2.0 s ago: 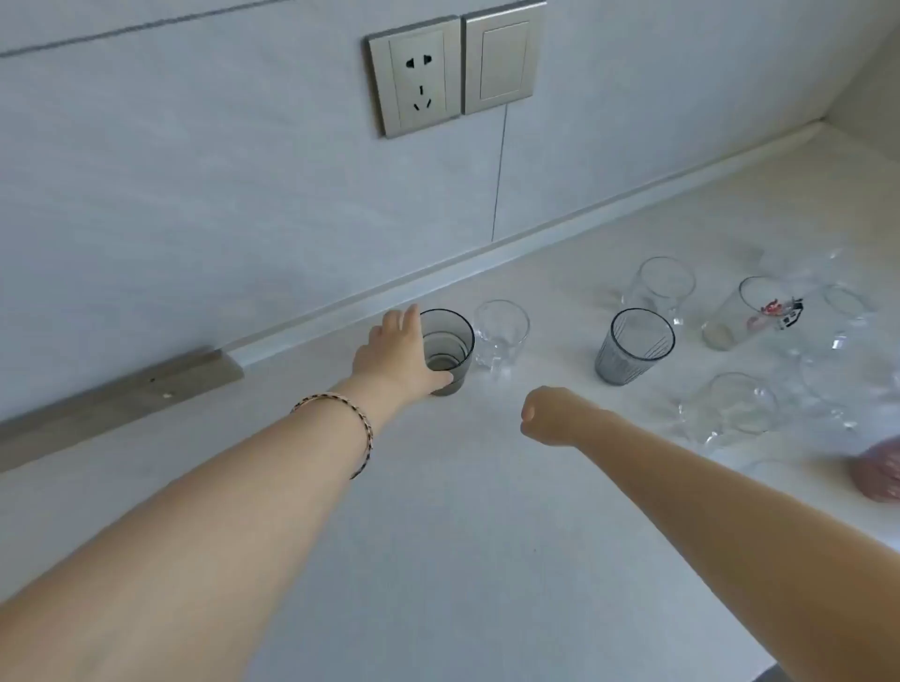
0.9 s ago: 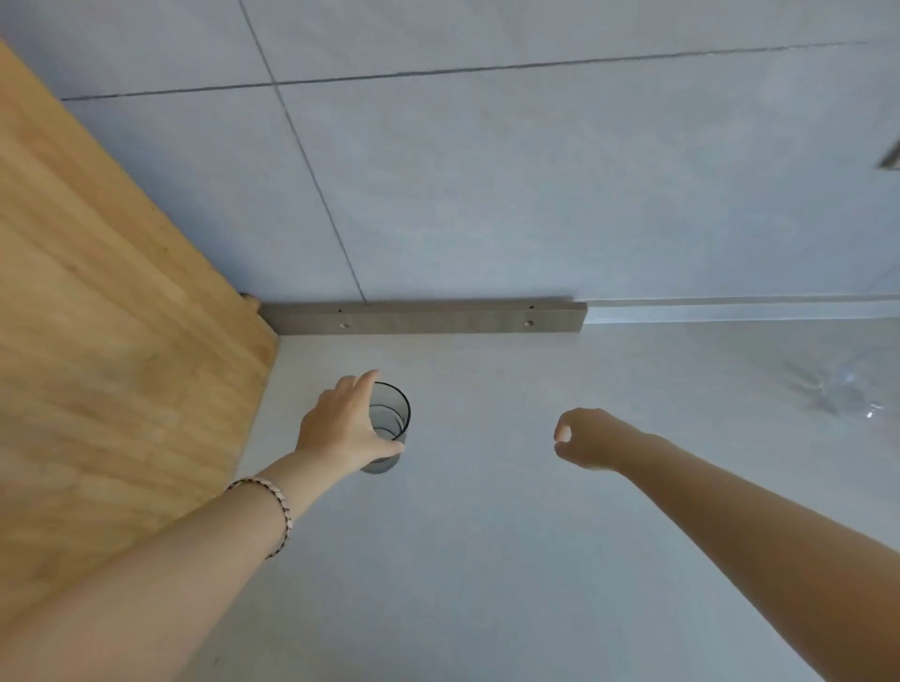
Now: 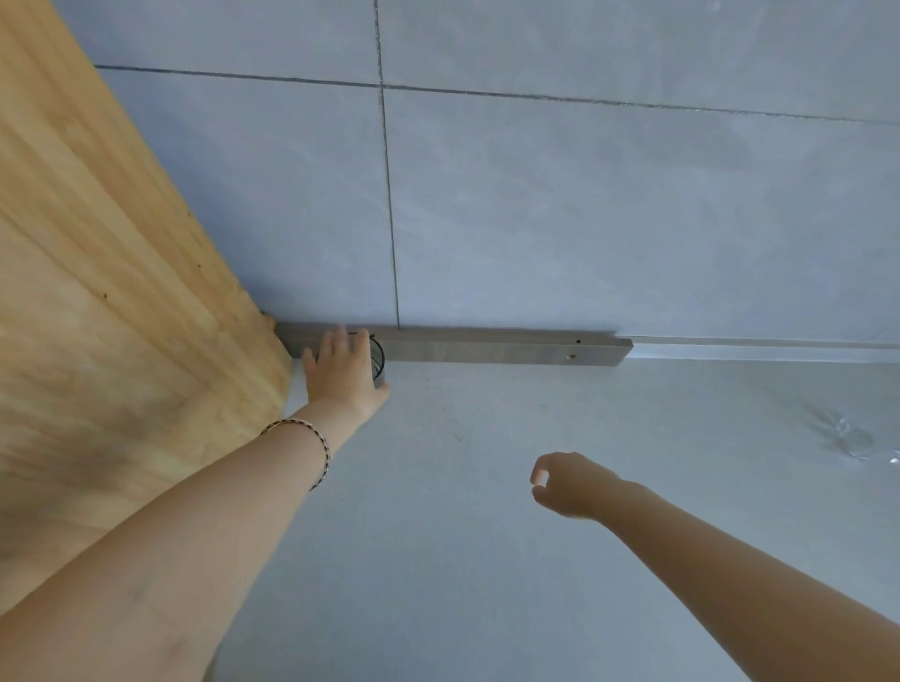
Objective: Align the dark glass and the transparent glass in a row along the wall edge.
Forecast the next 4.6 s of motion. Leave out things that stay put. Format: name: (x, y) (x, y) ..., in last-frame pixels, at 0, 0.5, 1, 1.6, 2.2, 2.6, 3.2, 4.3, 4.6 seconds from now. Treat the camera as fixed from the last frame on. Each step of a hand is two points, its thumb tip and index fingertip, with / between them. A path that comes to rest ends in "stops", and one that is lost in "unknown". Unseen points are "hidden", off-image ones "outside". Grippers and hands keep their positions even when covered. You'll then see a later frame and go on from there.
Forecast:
clear faceted glass mug: (861, 436) (861, 436) (867, 427) (829, 450) (512, 444) (451, 380) stops
left hand: (386, 384)/(359, 335) (606, 475)/(612, 480) (717, 483)/(736, 486) (657, 502)/(664, 508) (366, 534)/(369, 541) (336, 485)/(336, 489) (413, 495)/(415, 499) outside outside
right hand: (538, 481)/(530, 475) (732, 528)/(714, 519) outside (866, 480)/(846, 417) (523, 486)/(504, 407) (456, 407)/(443, 349) (544, 478)/(536, 466) outside outside

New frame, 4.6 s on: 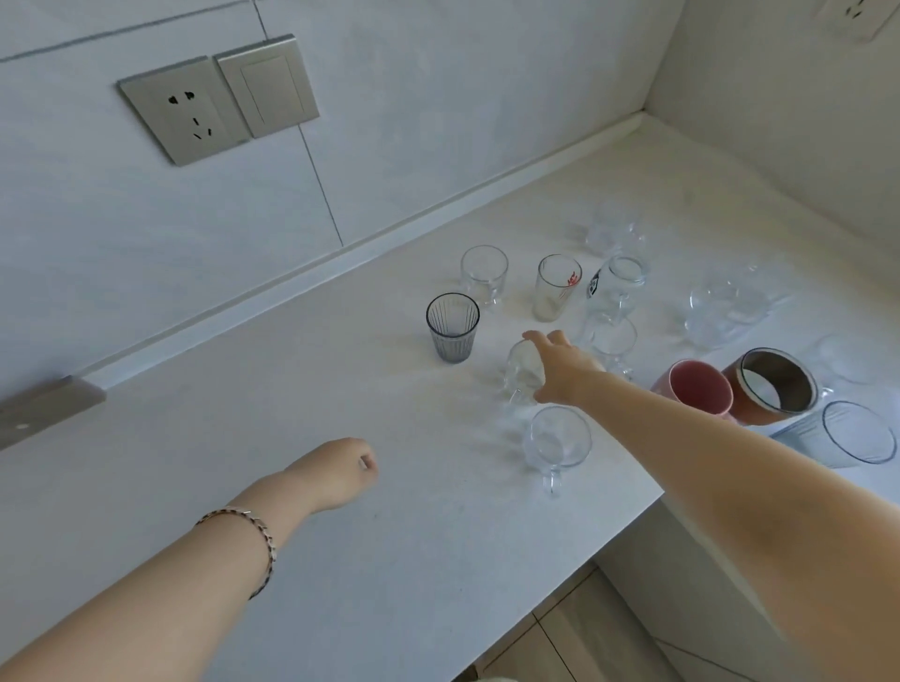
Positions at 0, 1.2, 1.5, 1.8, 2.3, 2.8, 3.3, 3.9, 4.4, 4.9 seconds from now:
yellowish clear glass mug: (526, 371) outside outside outside outside stops
clear round glass mug: (557, 442) (557, 442) (557, 442) (557, 442) (557, 442) (550, 437) (526, 438) (162, 453) (67, 431) (63, 435)
left hand: (373, 461)/(374, 469) outside outside outside outside (273, 550)/(277, 555) (278, 548)/(281, 554) outside outside outside
right hand: (541, 398)/(524, 335) outside outside outside (120, 585)/(150, 546) (499, 463)/(516, 420) (501, 472)/(514, 407) (116, 499)/(136, 426) (26, 466)/(49, 401) (185, 501)/(205, 465)

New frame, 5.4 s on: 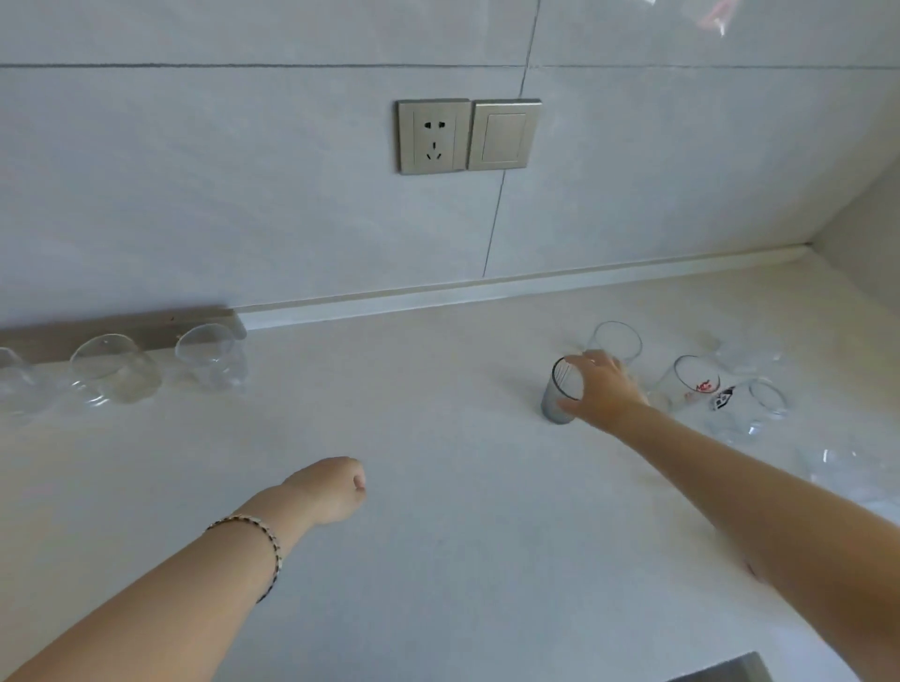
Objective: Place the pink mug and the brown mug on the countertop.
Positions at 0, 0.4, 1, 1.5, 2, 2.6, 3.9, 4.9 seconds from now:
gray ribbed glass tumbler: (565, 389) (562, 389) (344, 476) outside outside outside stops
clear wide glass mug: hidden hidden hidden hidden hidden hidden (711, 458) (149, 528)
left hand: (357, 483)/(360, 491) (372, 497)/(375, 504) (98, 645)/(108, 655) outside outside outside (496, 473)/(495, 478) outside
right hand: (558, 399)/(566, 358) (557, 404)/(580, 357) (328, 519)/(326, 420) outside outside outside (696, 473)/(729, 420) (89, 581)/(130, 479)

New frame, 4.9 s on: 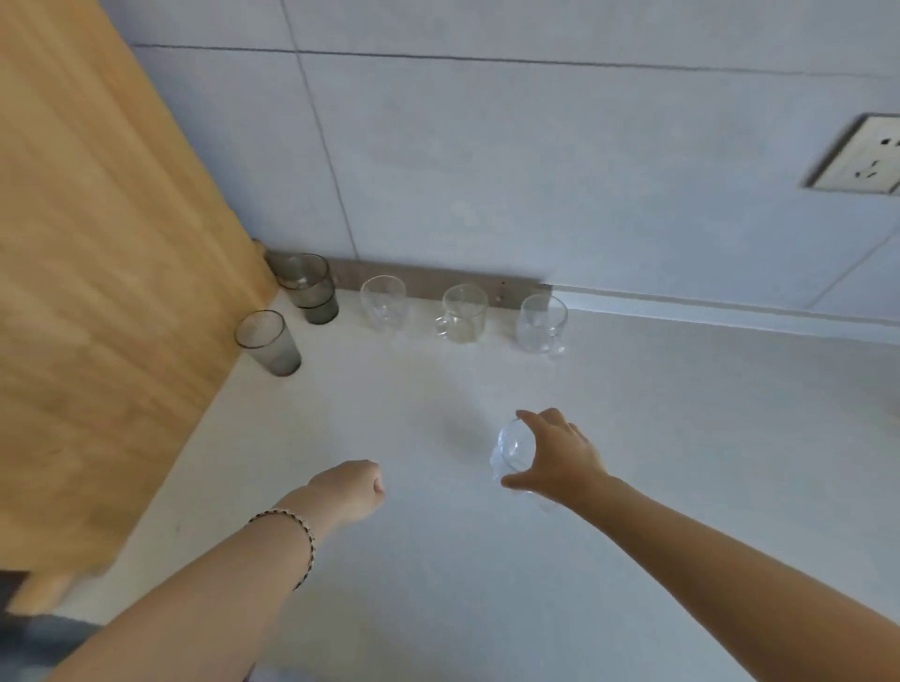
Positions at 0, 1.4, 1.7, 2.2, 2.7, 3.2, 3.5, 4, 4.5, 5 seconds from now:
clear wide glass mug: (516, 451) (355, 358) stops
pink ceramic mug: outside outside outside outside outside (771, 527) (566, 435) (445, 366) stops
left hand: (369, 486)/(370, 494) (429, 431)/(430, 437) (645, 476)/(639, 480) outside (871, 589)/(872, 593) (625, 512)/(638, 526) (447, 457)/(452, 464) (371, 435)/(371, 433) (467, 445)/(469, 453) (857, 578)/(858, 585)
right hand: (501, 478)/(516, 407) (554, 484)/(564, 476) (801, 575)/(797, 564) outside outside (825, 563)/(796, 488) (579, 455)/(563, 395) (451, 369)/(422, 328) (570, 441)/(561, 415) outside

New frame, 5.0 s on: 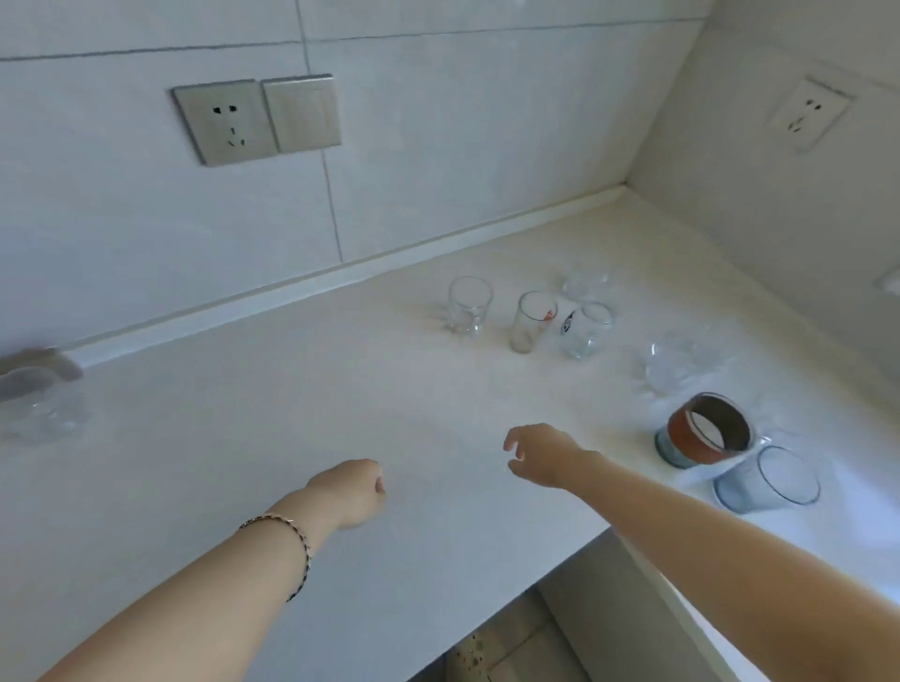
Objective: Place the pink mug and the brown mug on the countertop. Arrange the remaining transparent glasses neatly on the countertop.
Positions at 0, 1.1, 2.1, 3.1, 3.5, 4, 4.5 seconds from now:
dark cup with brown sleeve: (703, 432) (513, 415) (20, 473) (27, 470) stops
blue-gray ribbed glass tumbler: (766, 481) (766, 481) (766, 481) (766, 481) (733, 482) (681, 460) (351, 500)
left hand: (377, 487)/(379, 492) (359, 509)/(364, 517) outside (386, 491)/(388, 498) (570, 493)/(564, 499) (488, 511)/(483, 517) (145, 665)/outside
right hand: (510, 459)/(504, 449) (501, 437)/(498, 376) outside/(1, 417) (546, 479)/(544, 469) (762, 492)/(772, 438) (713, 484)/(704, 423) (330, 549)/(323, 465)

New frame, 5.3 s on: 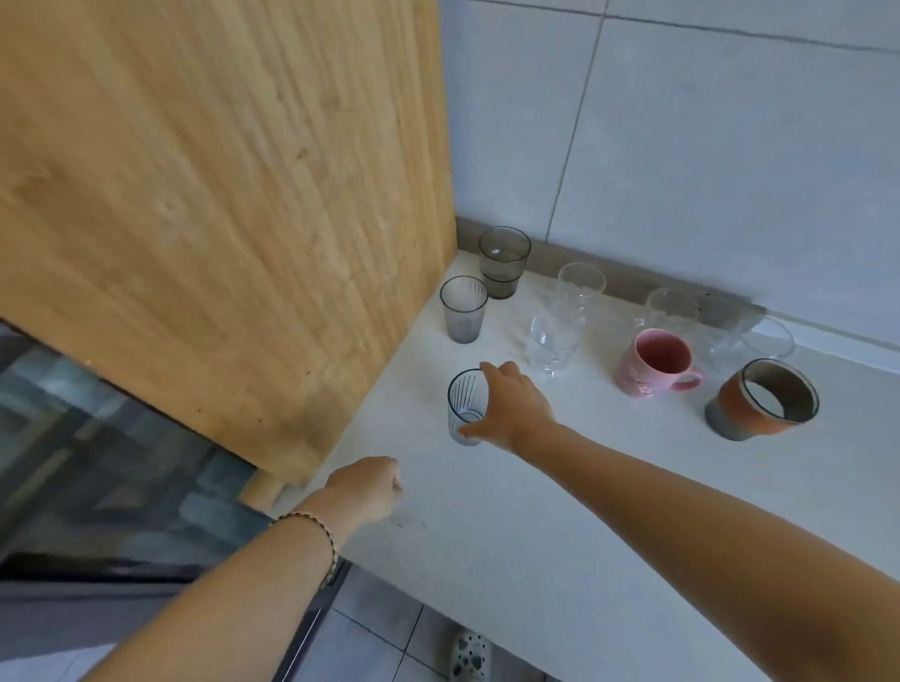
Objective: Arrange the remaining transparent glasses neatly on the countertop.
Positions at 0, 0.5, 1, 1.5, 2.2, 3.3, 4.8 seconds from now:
blue-gray ribbed glass tumbler: (470, 405) (426, 361) stops
clear glass mug with black logo: outside outside outside outside outside outside (553, 402)
left hand: (391, 480)/(390, 491) (379, 467)/(379, 476) (526, 456)/(529, 463) outside outside (722, 528)/(723, 536) (690, 502)/(689, 508)
right hand: (459, 427)/(482, 362) (413, 375)/(448, 330) (625, 505)/(621, 490) outside outside outside (824, 587)/(817, 567)

